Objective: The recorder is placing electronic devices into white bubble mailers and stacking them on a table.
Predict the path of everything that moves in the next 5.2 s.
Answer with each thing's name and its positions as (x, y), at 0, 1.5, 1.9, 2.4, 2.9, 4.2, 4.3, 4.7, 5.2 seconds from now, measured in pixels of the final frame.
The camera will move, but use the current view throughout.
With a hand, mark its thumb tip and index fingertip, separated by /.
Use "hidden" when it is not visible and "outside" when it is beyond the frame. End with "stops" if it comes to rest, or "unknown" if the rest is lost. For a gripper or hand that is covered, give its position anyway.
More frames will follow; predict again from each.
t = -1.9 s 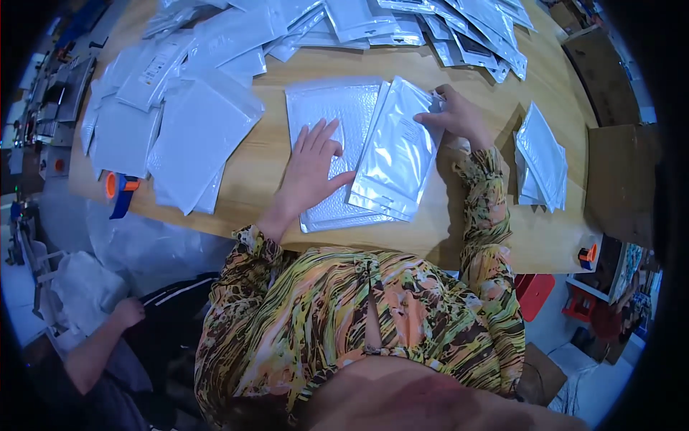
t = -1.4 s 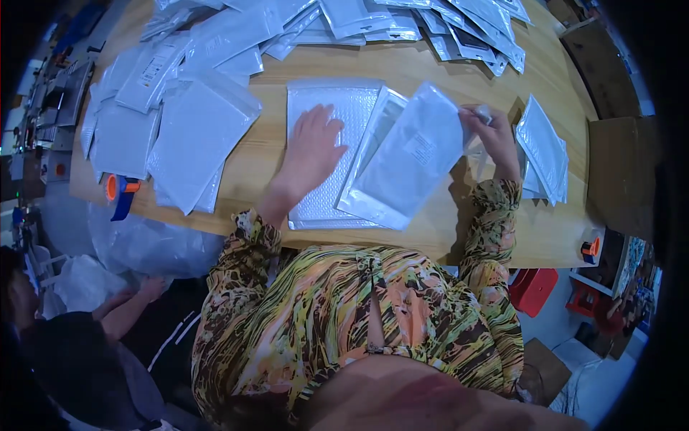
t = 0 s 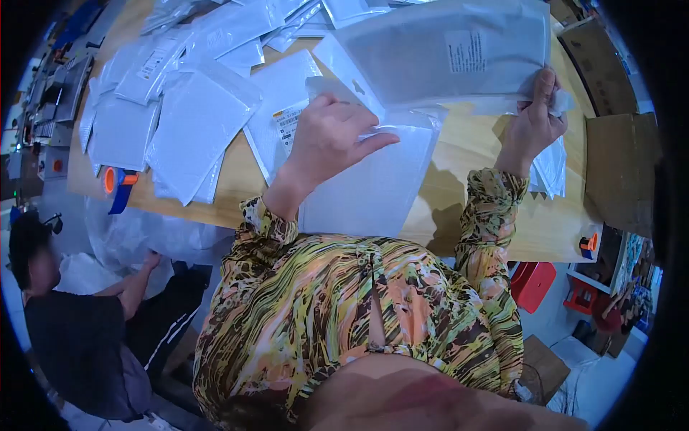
white bubble mailer: (368, 172) (370, 166) (377, 174) (372, 158) (372, 167) (455, 143) (530, 124) (556, 121) (556, 121)
white bubble mailer: (280, 113) (280, 113) (280, 113) (280, 113) (280, 113) (280, 113) (280, 113) (294, 122) (286, 125)
silver plastic product pouch: (391, 80) (391, 80) (391, 80) (391, 80) (391, 80) (391, 80) (391, 80) (391, 80) (372, 136)
bunch of white adhesive liner strips: (538, 105) (419, 123) (360, 91) (500, 131) (438, 110) hidden hidden (497, 127) (432, 108)
left hand: (389, 133)/(371, 128) (358, 104)/(354, 101) (373, 112)/(366, 118) (345, 101)/(348, 110) (334, 112)/(341, 107) (326, 125)/(315, 109) (311, 124)/(295, 106) (275, 141)/(243, 121) (273, 136)/(233, 111)
right hand: (554, 74)/(543, 67) (412, 132)/(397, 121) (357, 93)/(371, 86) (541, 102)/(533, 108) (413, 126)/(405, 111) (523, 141)/(520, 137) (567, 156)/(564, 155) (478, 127)/(491, 115) (413, 124)/(422, 115)

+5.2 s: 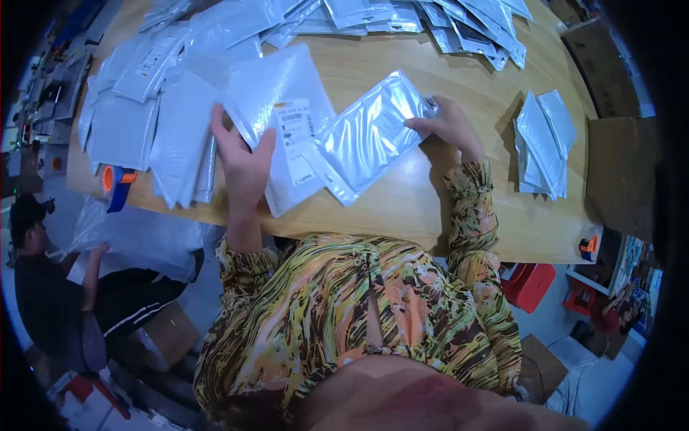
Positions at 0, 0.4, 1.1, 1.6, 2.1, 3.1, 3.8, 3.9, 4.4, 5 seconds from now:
white bubble mailer: (280, 127) (356, 81) (393, 175) (407, 190) (399, 190) (384, 176) (382, 173) (384, 175) (383, 173) (570, 120)
silver plastic product pouch: (370, 137) (457, 112) (476, 93) (480, 93) (468, 118) hidden hidden hidden hidden hidden
bunch of white adhesive liner strips: (433, 106) (497, 160) (508, 145) (534, 127) (511, 96) (357, 83) (455, 103) (425, 100) (411, 111) (525, 170)
left hand: (270, 135)/(230, 109) (345, 129)/(328, 88) (403, 140)/(403, 126) (424, 140)/(415, 135) (421, 141)/(414, 137) (367, 107)/(362, 114) (347, 108)/(352, 106) (349, 114)/(354, 111) (370, 128)/(365, 109) (234, 130)/(217, 111)
right hand: (413, 123)/(423, 113) (508, 120)/(501, 122) (541, 117)/(533, 109) (550, 80)/(541, 68) (496, 89)/(486, 72) (360, 88)/(372, 79) (453, 84)/(440, 90) (421, 105)/(408, 107) (396, 130)/(413, 132) (550, 128)/(542, 121)

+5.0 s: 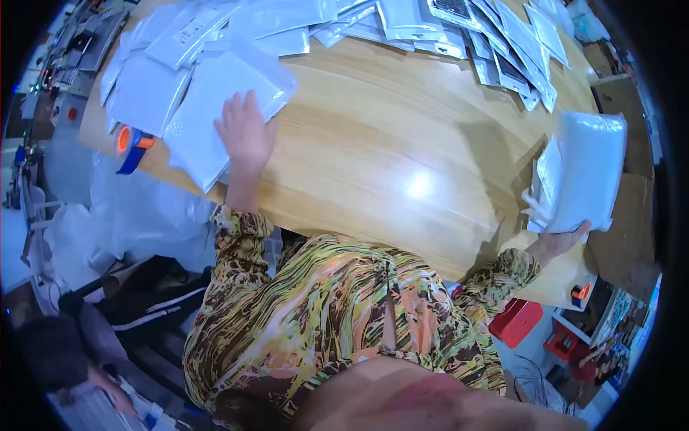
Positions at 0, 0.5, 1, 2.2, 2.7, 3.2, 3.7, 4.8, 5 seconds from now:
white bubble mailer: (587, 172) (588, 236) stops
white bubble mailer: (226, 111) (299, 111) (322, 117) (357, 145) (377, 173) (398, 195) (407, 198) (405, 187) (404, 196)
silver plastic product pouch: hidden (443, 36) (455, 35) (411, 186) (511, 106) (478, 93) (479, 106) hidden hidden
bunch of white adhesive liner strips: (536, 210) (467, 138) (436, 62) (468, 149) (556, 171) (571, 128) (565, 111) (457, 141) (411, 109)
left hand: (265, 116)/(252, 94) (328, 119)/(326, 108) (360, 125)/(350, 118) (362, 112)/(364, 87) (402, 131)/(397, 124) (437, 157)/(430, 151) (437, 155)/(424, 153) (404, 131)/(401, 138) (407, 130)/(402, 138)
right hand: (567, 176)/(560, 167) (467, 105)/(466, 99) (427, 46)/(437, 45) (454, 160)/(453, 148) (580, 147)/(584, 131) (556, 107)/(556, 88) (553, 96)/(545, 72) (450, 148)/(446, 127) (408, 120)/(417, 104)

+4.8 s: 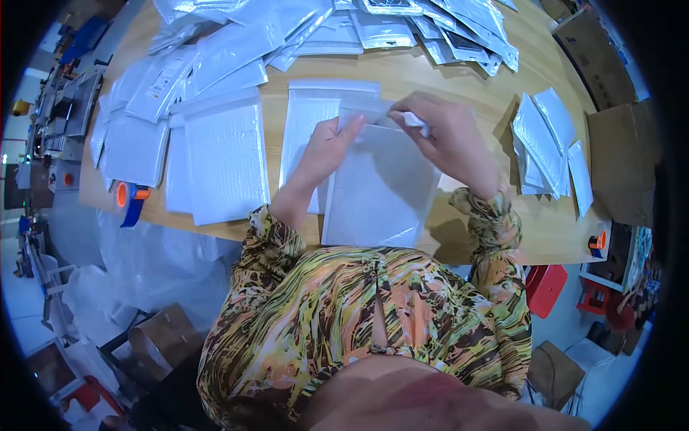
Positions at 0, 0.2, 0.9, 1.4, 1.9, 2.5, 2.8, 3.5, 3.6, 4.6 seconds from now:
white bubble mailer: (379, 181) (379, 190) (379, 184) (377, 187) (388, 188) (556, 118) stops
white bubble mailer: (307, 135) (307, 135) (307, 135) (307, 135) (307, 135) (337, 147) (335, 152) (332, 163) (333, 163) (315, 180)
silver plastic product pouch: (384, 30) (384, 30) (384, 30) (384, 30) (384, 30) (384, 30) (384, 30) (364, 65) (367, 89) (367, 178)
bunch of white adhesive liner strips: (416, 123) (365, 106) (477, 115) (417, 125) (466, 170) (577, 156) (437, 97) (438, 104) (399, 136) (433, 141)
left hand: (366, 129)/(368, 137) (369, 127)/(369, 137) (345, 125)/(355, 127) (358, 140)/(351, 135) (370, 137)/(369, 119) (345, 138)/(325, 105) (354, 150)/(329, 111) (356, 154)/(329, 117) (354, 153)/(330, 117) (340, 151)/(333, 125)
right hand: (411, 131)/(401, 113) (364, 117)/(368, 100) (499, 69)/(489, 67) (410, 150)/(413, 147) (416, 160)/(429, 156) (570, 142)/(572, 138) (426, 77)/(428, 66) (390, 119)/(392, 111) (392, 138)/(398, 133) (410, 143)/(406, 133)

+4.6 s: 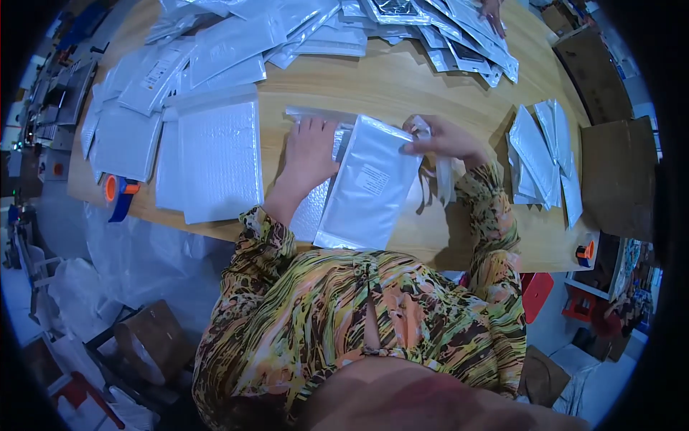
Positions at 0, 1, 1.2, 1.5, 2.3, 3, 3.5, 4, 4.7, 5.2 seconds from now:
white bubble mailer: (314, 183) (365, 183) (366, 191) (375, 192) (370, 179) (381, 178) (390, 193) (390, 196) (560, 143) (560, 143)
white bubble mailer: (219, 154) (219, 154) (219, 154) (219, 154) (219, 154) (219, 154) (219, 154) (219, 154) (224, 155) (317, 177)
silver plastic product pouch: (369, 185) (428, 71) (405, 80) (405, 89) hidden hidden hidden hidden hidden hidden
clear pouch with black device: (395, 9) (395, 9) (395, 9) (395, 9) (395, 9) (395, 9) (395, 9) (395, 9) (386, 6) (381, 5)
bunch of white adhesive liner strips: (433, 151) (480, 93) (459, 102) (461, 98) (405, 113) (455, 88) (457, 155) (454, 188) (422, 103) (403, 66)
left hand: (337, 154)/(333, 127) (382, 145)/(374, 135) (388, 146)/(382, 140) (394, 141)/(393, 137) (349, 128)/(348, 135) (356, 124)/(359, 128) (362, 145)/(372, 134) (366, 155)/(373, 129) (264, 137)/(237, 120) (361, 173)/(344, 142)
right hand: (410, 151)/(406, 140) (484, 53)/(482, 42) (465, 56)/(460, 46) (449, 61)/(443, 51) (395, 122)/(389, 117) (472, 54)/(464, 60) (438, 96)/(428, 116) (401, 165)/(417, 164) (566, 155)/(566, 152) (394, 35)/(399, 26)

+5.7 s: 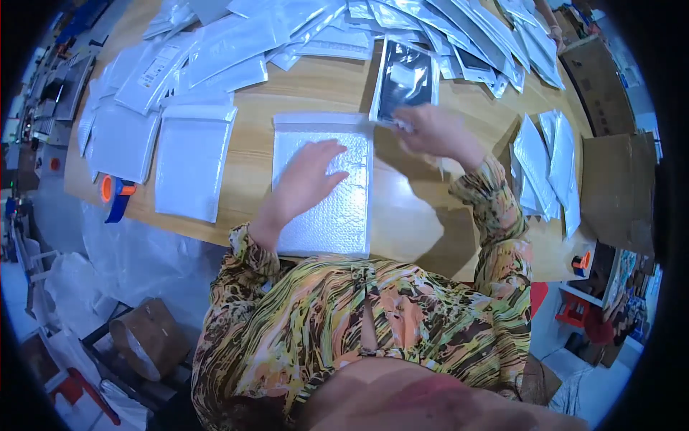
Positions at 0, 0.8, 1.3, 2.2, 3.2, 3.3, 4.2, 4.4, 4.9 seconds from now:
white bubble mailer: (323, 183) (325, 189) (317, 194) (362, 209) (371, 215) (369, 197) (366, 191) (370, 190) (369, 203)
clear pouch with black device: (405, 81) (393, 147) (364, 213) (433, 83) hidden hidden (383, 146) (388, 146) hidden
bunch of white adhesive liner strips: (415, 131) (443, 143) (427, 189) (468, 101) (431, 157) (427, 155) (486, 120) (495, 123) (445, 185)
left hand: (343, 178)/(344, 151) (335, 167)/(329, 139) (341, 166)/(337, 142) (397, 170)/(390, 168) (388, 154)/(380, 147) (364, 131)/(348, 119) (338, 127)/(343, 134) (342, 127)/(348, 129) (335, 151)/(346, 137)
right hand: (405, 125)/(409, 113) (417, 122)/(426, 97) (402, 176)/(405, 157) (508, 58)/(504, 42) (426, 165)/(409, 155) (422, 163)/(406, 153) (530, 81)/(518, 84) (545, 91)/(532, 89) (386, 146)/(396, 157)

